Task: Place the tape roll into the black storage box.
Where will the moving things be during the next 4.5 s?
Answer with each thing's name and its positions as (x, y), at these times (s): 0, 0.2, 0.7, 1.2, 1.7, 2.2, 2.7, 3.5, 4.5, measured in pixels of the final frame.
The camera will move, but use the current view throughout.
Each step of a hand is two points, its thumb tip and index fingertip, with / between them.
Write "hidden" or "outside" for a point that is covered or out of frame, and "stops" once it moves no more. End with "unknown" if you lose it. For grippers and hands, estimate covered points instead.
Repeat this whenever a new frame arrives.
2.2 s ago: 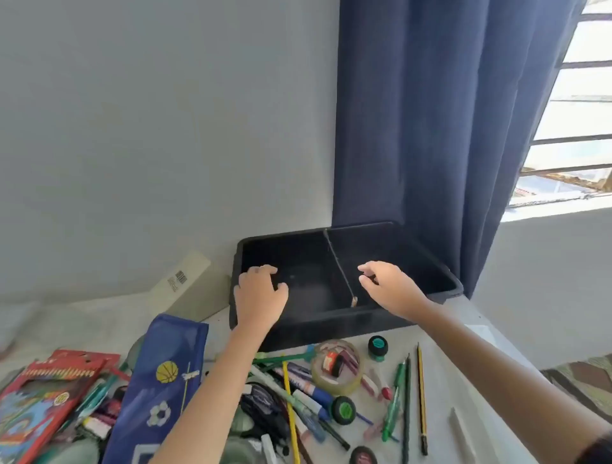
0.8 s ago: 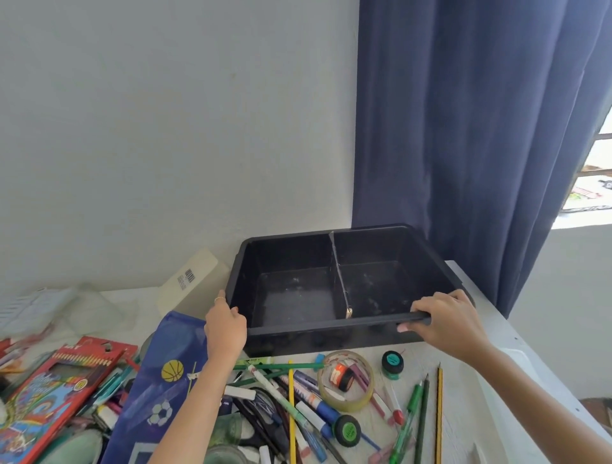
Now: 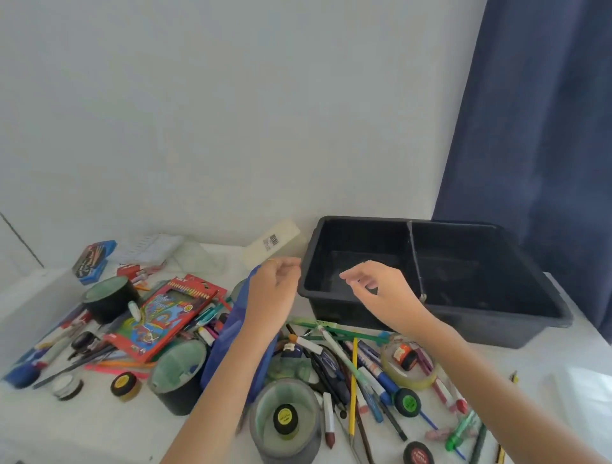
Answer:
black tape roll: (180, 375) (180, 375) (180, 375) (189, 371) (177, 294) (318, 230) (348, 249) (349, 254) (345, 245)
black tape roll: (285, 421) (285, 421) (285, 421) (281, 389) (295, 321) (380, 260) (383, 276) (381, 264) (379, 248)
left hand: (292, 265)/(299, 256) (266, 294)/(276, 286) (211, 366)/(219, 352) (208, 368)/(155, 344) (198, 295)/(153, 274) (333, 242)/(303, 202) (357, 261)/(344, 225) (352, 266)/(343, 228) (341, 256)/(343, 253)
right hand: (350, 281)/(340, 278) (315, 315)/(304, 314) (282, 377)/(268, 372) (273, 352)/(263, 343) (304, 291)/(293, 282) (387, 234)/(380, 226) (383, 246)/(376, 246) (375, 273)/(389, 250) (382, 256)/(378, 248)

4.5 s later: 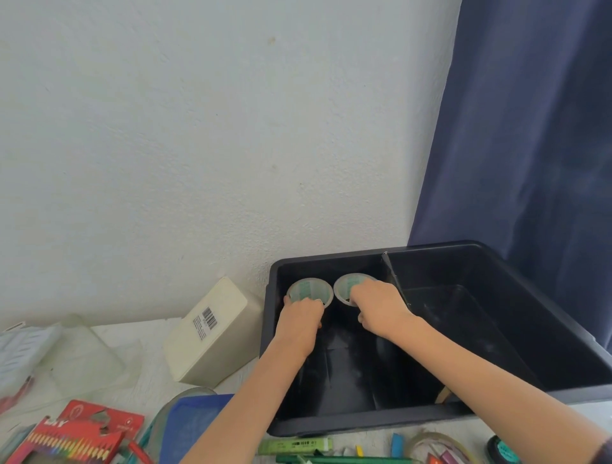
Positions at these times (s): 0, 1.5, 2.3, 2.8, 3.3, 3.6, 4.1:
black tape roll: outside outside outside (175, 368) (237, 368) (248, 363) (331, 324)
black tape roll: (172, 416) (172, 416) (172, 416) (172, 416) (171, 418) (121, 391) (244, 327)
left hand: (309, 316)/(310, 308) outside outside outside/(173, 455) (156, 457)/(165, 445) (111, 416)/(122, 393) (245, 350)/(247, 332)
right hand: (362, 307)/(353, 295) outside outside (158, 400)/(162, 366) (221, 400)/(228, 360) (233, 397)/(238, 361) (319, 355)/(319, 320)

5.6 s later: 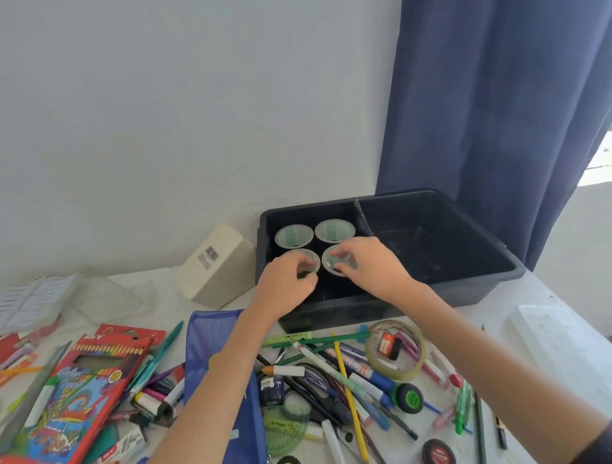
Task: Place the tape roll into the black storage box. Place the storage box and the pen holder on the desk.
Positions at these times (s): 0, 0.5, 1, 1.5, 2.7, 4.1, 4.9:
clear yellowish tape roll: (396, 350) (383, 344) (379, 328) (328, 258) (326, 291) stops
cream pen holder: (218, 267) (218, 267) (218, 267) (218, 267) (218, 267) (233, 260) (203, 237)
left hand: (314, 271)/(317, 258) (339, 318)/(351, 311) (321, 304)/(338, 301) (278, 264)/(288, 254) (284, 262)/(285, 249) (199, 274)/(191, 252) (148, 246)/(162, 245)
right hand: (335, 261)/(329, 248) (375, 357)/(380, 353) (371, 311)/(369, 309) (327, 245)/(314, 233) (325, 258)/(315, 250) (223, 277)/(232, 267) (207, 245)/(198, 245)

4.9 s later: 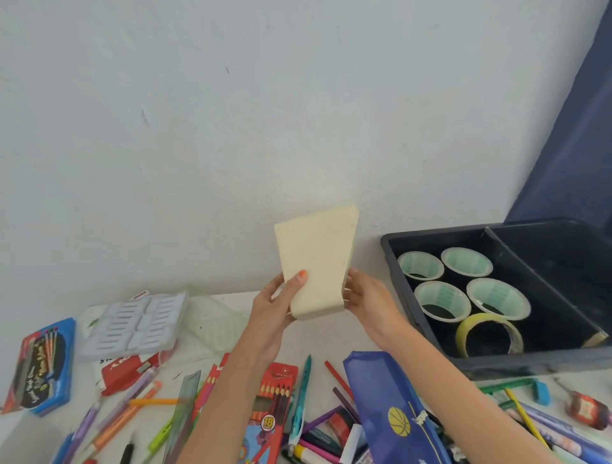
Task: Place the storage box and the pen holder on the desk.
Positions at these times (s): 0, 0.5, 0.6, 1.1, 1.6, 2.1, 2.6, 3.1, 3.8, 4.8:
cream pen holder: (317, 260) (333, 265) (336, 265) (362, 281) (363, 274) (362, 268) stops
white translucent pen holder: (29, 442) (29, 442) (29, 442) (29, 442) (29, 442) (29, 442) (29, 442) outside (5, 383) (296, 267)
left hand: (306, 275)/(300, 272) (312, 269)/(315, 263) (325, 268)/(325, 264) (342, 278)/(352, 281) (344, 270)/(346, 267) (285, 248)/(285, 238) (68, 335)/(78, 318) outside outside (270, 242)/(266, 269)
right hand: (349, 274)/(333, 273) (363, 270)/(353, 264) (367, 271)/(357, 266) (381, 273)/(389, 259) (385, 264)/(394, 264) (317, 255)/(320, 238) (146, 335)/(134, 334) (21, 432)/(27, 413) (46, 342)/(49, 351) (323, 246)/(318, 253)

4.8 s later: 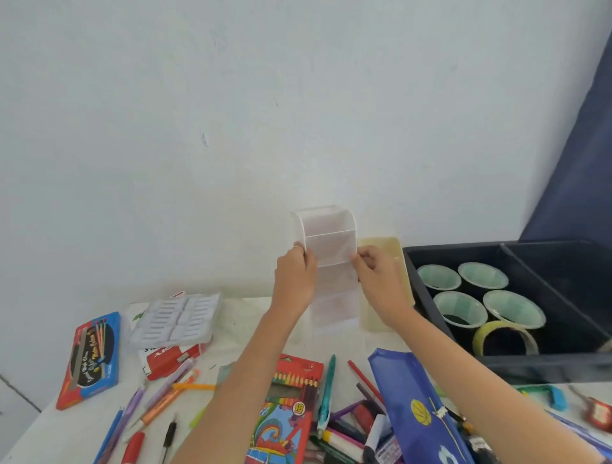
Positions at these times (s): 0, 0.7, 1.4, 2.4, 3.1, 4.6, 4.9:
white translucent pen holder: (328, 268) (340, 271) (340, 259) (342, 264) stops
left hand: (306, 245)/(304, 266) (328, 261)/(322, 252) (327, 258)/(329, 260) (378, 294)/(385, 289) outside outside outside
right hand: (352, 251)/(347, 257) (355, 283)/(354, 261) (361, 274)/(362, 273) (404, 297)/(401, 287) outside outside outside

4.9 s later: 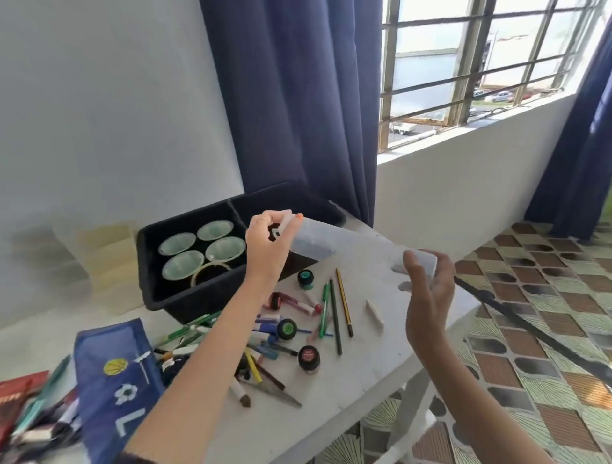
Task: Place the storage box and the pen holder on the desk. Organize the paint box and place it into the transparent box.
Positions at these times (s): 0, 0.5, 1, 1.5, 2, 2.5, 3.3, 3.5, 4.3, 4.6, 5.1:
transparent plastic box: (354, 251) (160, 367) outside outside outside outside outside stops
blue pencil pouch: (117, 387) (117, 387) (117, 387) (117, 387) (117, 387) (117, 387) (130, 367) (137, 362) (126, 363) (106, 370) outside
red colored pencil box: (19, 402) (19, 402) (19, 402) (19, 402) (19, 402) (19, 402) (19, 402) (22, 414) (37, 385) (71, 336) outside
left hand: (300, 215)/(295, 216) (69, 334)/(82, 339) outside outside outside outside outside outside outside outside outside
right hand: (411, 253)/(413, 252) (265, 312)/(255, 304) (172, 441)/(150, 454) outside/(160, 455) (166, 453)/(150, 446) (152, 444)/(149, 429) (113, 449)/(123, 397) (115, 433)/(133, 383) (117, 390)/(140, 370) (93, 406)/(101, 373) outside

